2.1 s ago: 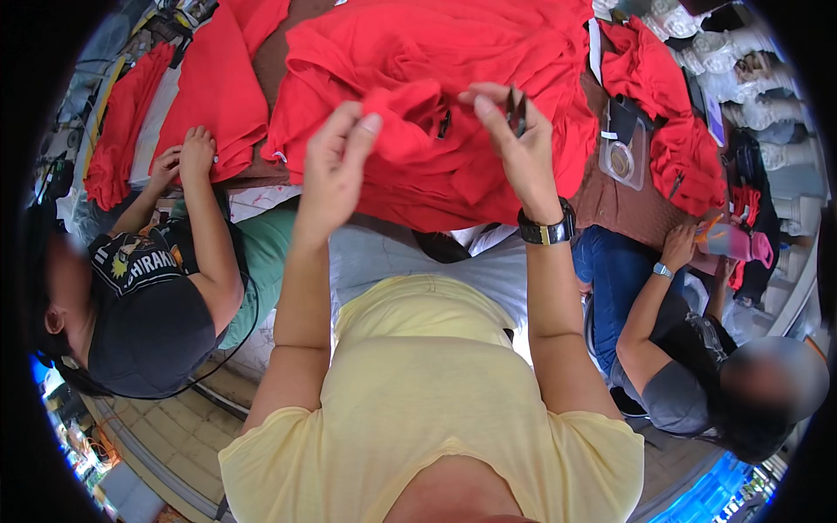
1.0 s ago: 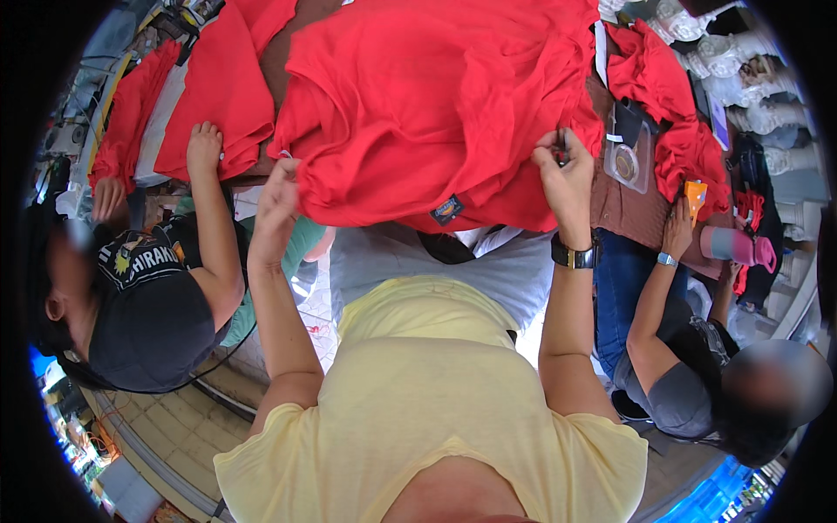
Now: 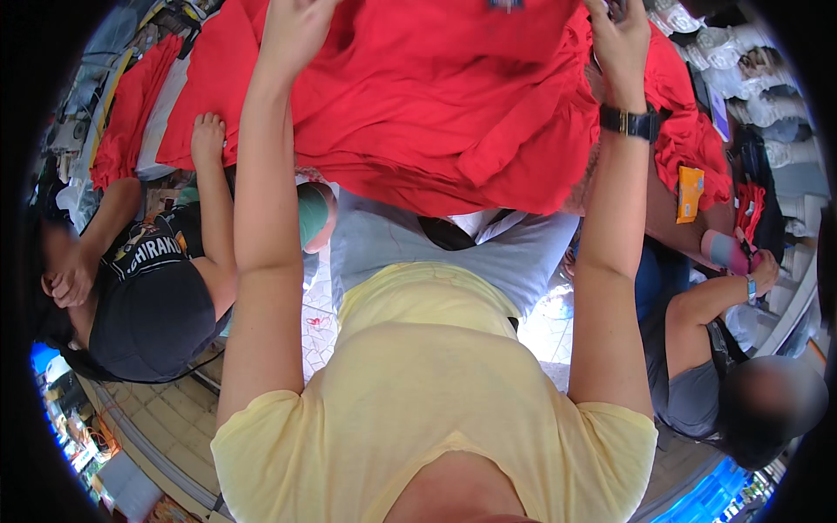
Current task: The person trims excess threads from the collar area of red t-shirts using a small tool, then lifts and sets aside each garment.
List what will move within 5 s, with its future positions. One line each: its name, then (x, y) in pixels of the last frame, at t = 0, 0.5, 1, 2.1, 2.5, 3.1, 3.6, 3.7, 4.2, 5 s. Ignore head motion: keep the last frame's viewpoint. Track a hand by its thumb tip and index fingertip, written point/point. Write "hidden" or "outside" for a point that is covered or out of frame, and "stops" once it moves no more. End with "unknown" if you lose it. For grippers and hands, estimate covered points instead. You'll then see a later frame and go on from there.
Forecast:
red t-shirt: (451, 52) (463, 48) (454, 59) (426, 29) outside (478, 75) (467, 80) (466, 77) (460, 72) (460, 67)
small black thread snips: (615, 8) (566, 95) (564, 103) hidden hidden (568, 156) (534, 167) (519, 157) (509, 118) (480, 138)
left hand: outside (385, 54)/(365, 23) (374, 35)/(366, 23) unknown
right hand: outside (540, 87)/(550, 78) (542, 103)/(546, 90) (387, 93)/(392, 76) unknown

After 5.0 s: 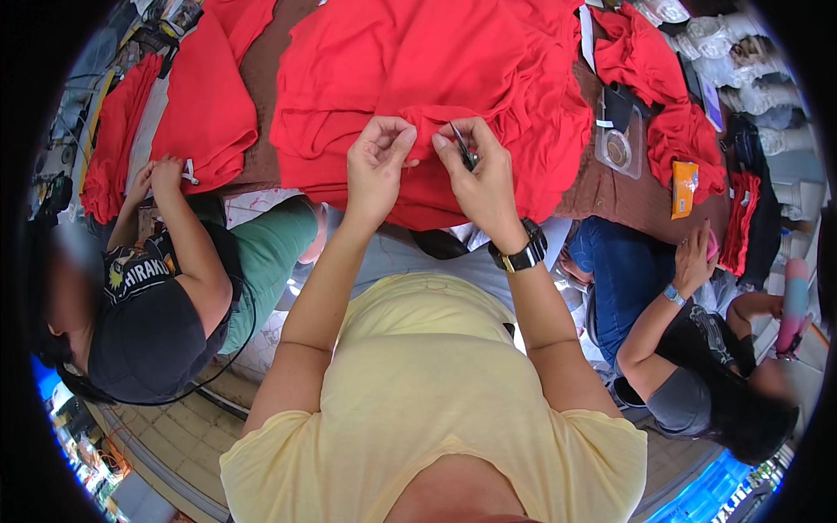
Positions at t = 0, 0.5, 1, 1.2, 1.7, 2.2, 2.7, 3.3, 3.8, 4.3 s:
red t-shirt: (438, 72) (437, 78) (438, 81) (438, 82) (437, 82) (426, 84) (437, 81) (427, 81) (431, 79) (433, 85)
small black thread snips: (463, 148) (440, 170) (441, 169) (444, 170) (511, 176) (479, 183) (587, 165) (547, 130) (479, 133) (470, 147)
left hand: (410, 131)/(409, 125) (422, 143)/(425, 147) (433, 150)/(433, 153) (436, 156)/(435, 156) (428, 161)/(425, 122) (363, 118)/(356, 79) (340, 103)/(345, 88) (361, 86)/(353, 112) (400, 115)/(387, 109) (423, 154)/(411, 144)
right hand: (441, 139)/(444, 139) (449, 145)/(428, 189) (447, 140)/(439, 184) (451, 141)/(446, 185) (469, 165)/(495, 148) (448, 173)/(460, 162) (559, 138)/(574, 134) (522, 113)/(512, 134) (457, 130)/(463, 126) (451, 144)/(456, 136)

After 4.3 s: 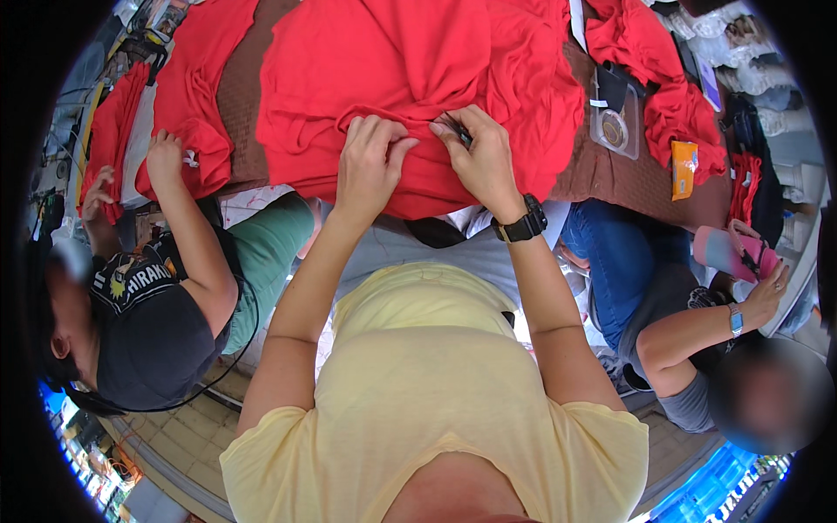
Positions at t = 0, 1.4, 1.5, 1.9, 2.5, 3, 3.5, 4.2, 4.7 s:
red t-shirt: (418, 72) (425, 78) (424, 78) (422, 81) (420, 83) (419, 69) (462, 38) (473, 25) (460, 63)
small black thread snips: (459, 132) (418, 157) (419, 157) (421, 165) (449, 165) (500, 124) (642, 77) (677, 45) (526, 135)
left hand: (412, 141)/(398, 132) (394, 155)/(394, 150) (396, 157)/(396, 152) (401, 162)/(399, 158) (398, 208)/(399, 194) (369, 96)/(370, 100) (353, 58)/(359, 43) (328, 86)/(329, 55) (334, 141)/(342, 130)
right hand: (439, 130)/(445, 122) (424, 148)/(417, 184) (425, 147)/(419, 183) (427, 149)/(418, 189) (447, 142)/(440, 175) (471, 116)/(472, 132) (589, 47)/(599, 38) (648, 22)/(647, 12) (502, 118)/(494, 127)

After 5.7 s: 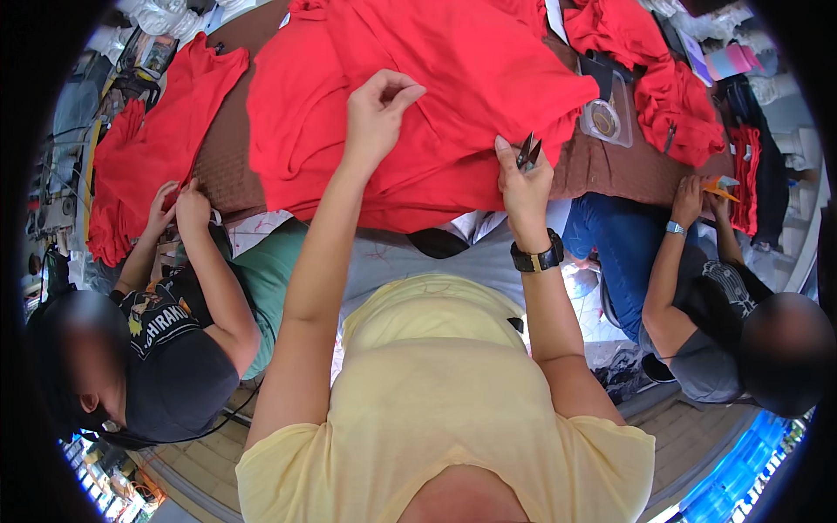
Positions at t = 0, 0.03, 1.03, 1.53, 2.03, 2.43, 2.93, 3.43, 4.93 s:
small black thread snips: (528, 153) (530, 154) (471, 151) (470, 150) (472, 145) (495, 124) (495, 134) (462, 141) (491, 165)
left hand: (425, 95)/(419, 92) (421, 100)/(416, 99) (448, 133)/(447, 133) (452, 137)/(452, 135) (454, 145)/(451, 146) (433, 94)/(428, 80) (429, 102)/(429, 101) (430, 106)/(431, 107) (432, 158)/(430, 156)
right hand: (499, 140)/(502, 150) (499, 141)/(502, 151) (484, 131)/(458, 161) (475, 129)/(458, 154) (474, 123)/(462, 147) (478, 112)/(469, 116) (469, 125)/(469, 126) (468, 116)/(444, 146) (466, 160)/(460, 170)

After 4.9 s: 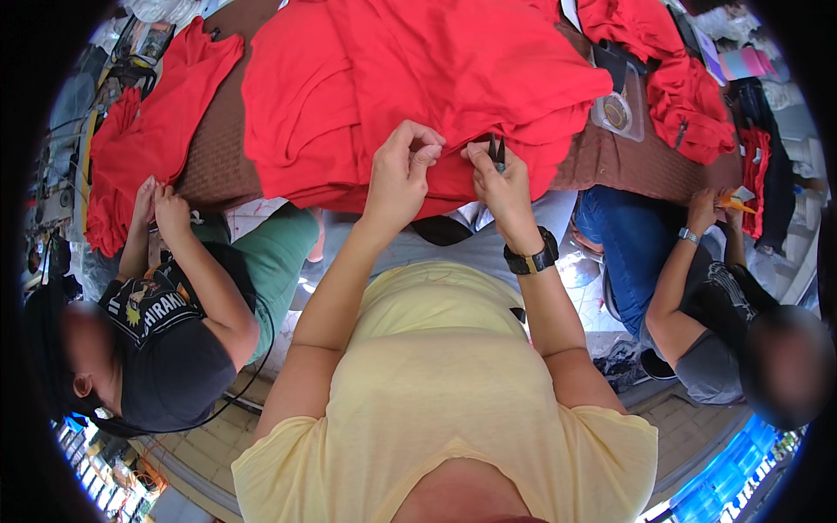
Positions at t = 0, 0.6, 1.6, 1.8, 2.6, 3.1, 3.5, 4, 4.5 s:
small black thread snips: (497, 153) (490, 147) (491, 158) (489, 157) (442, 159) (495, 146) (504, 141) stops
left hand: (436, 144)/(434, 142) (442, 150)/(428, 141) (419, 138)/(420, 136) (426, 132)/(426, 132) (436, 156)/(432, 151) (433, 154)/(421, 138) (413, 154)/(408, 151) (406, 176)/(403, 173) (417, 139)/(411, 132)
right hand: (471, 147)/(465, 157) (460, 140)/(462, 152) (462, 150)/(464, 156) (463, 148)/(464, 158) (448, 142)/(441, 179) (472, 149)/(475, 123) (476, 140)/(475, 124) (480, 146)/(481, 132) (477, 134)/(483, 121)

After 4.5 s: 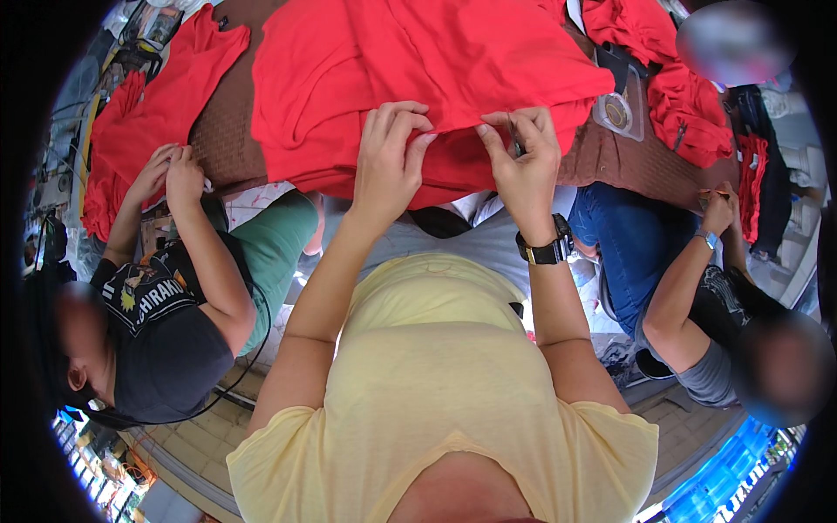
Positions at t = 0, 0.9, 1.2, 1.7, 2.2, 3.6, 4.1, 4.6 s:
red t-shirt: (471, 68) (468, 67) (463, 68) (466, 70) (459, 59) (446, 60) (465, 68) (465, 78)
small black thread snips: (515, 141) (508, 103) (516, 97) (478, 16) (487, 64) (516, 60) (514, 64) (483, 58)
left hand: (428, 130)/(423, 122) (430, 93)/(426, 95) (427, 117)/(431, 122) (449, 81)/(438, 74) (432, 60)/(437, 62) (379, 49)/(373, 34) (454, 75)/(445, 71) (439, 71)/(438, 73)
right hand: (486, 128)/(493, 115) (476, 98)/(474, 90) (478, 92)/(484, 81) (451, 17)/(452, 14) (473, 59)/(486, 49) (491, 61)/(503, 43) (491, 59)/(506, 40) (470, 62)/(473, 49)

